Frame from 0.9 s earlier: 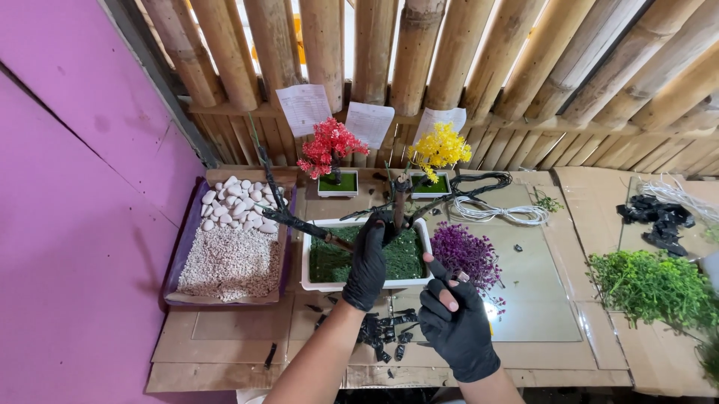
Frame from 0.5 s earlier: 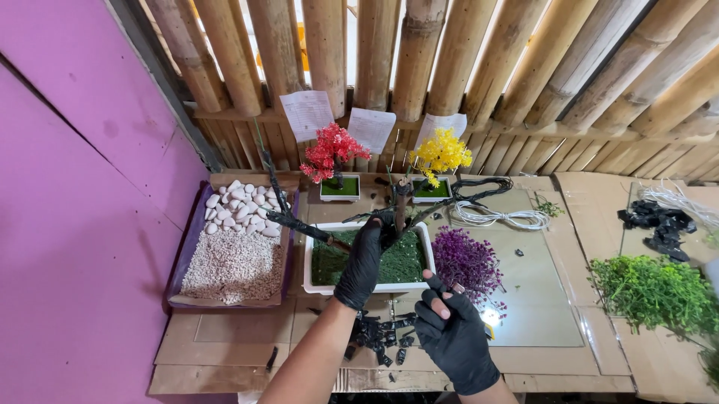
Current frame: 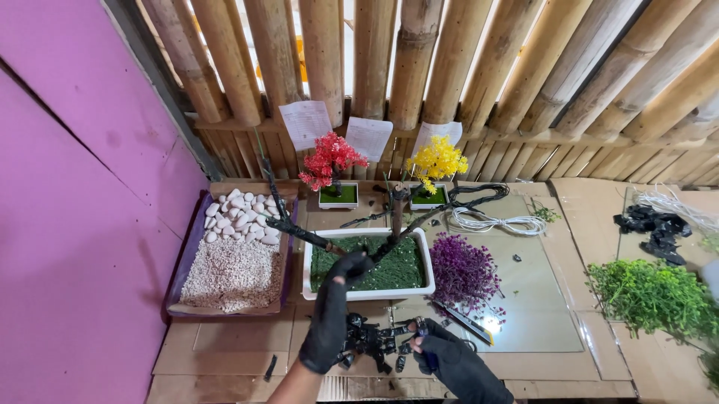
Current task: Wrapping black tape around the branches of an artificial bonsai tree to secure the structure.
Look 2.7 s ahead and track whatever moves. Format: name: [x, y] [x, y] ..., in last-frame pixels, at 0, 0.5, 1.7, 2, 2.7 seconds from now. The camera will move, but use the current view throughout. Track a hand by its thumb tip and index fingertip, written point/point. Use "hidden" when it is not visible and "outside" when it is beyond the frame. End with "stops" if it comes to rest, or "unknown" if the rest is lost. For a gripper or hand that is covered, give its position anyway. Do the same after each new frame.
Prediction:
small blue lighter: [424, 338] [415, 328] [361, 257] stops
left hand: [337, 279]/[362, 256] [302, 335]/[305, 329] [295, 335]/[299, 322] [295, 333]/[302, 323] [298, 334]/[304, 326]
right hand: [419, 337]/[406, 327] [407, 331]/[407, 314] [360, 250]/[357, 257] [369, 244]/[362, 253] [369, 247]/[360, 248]

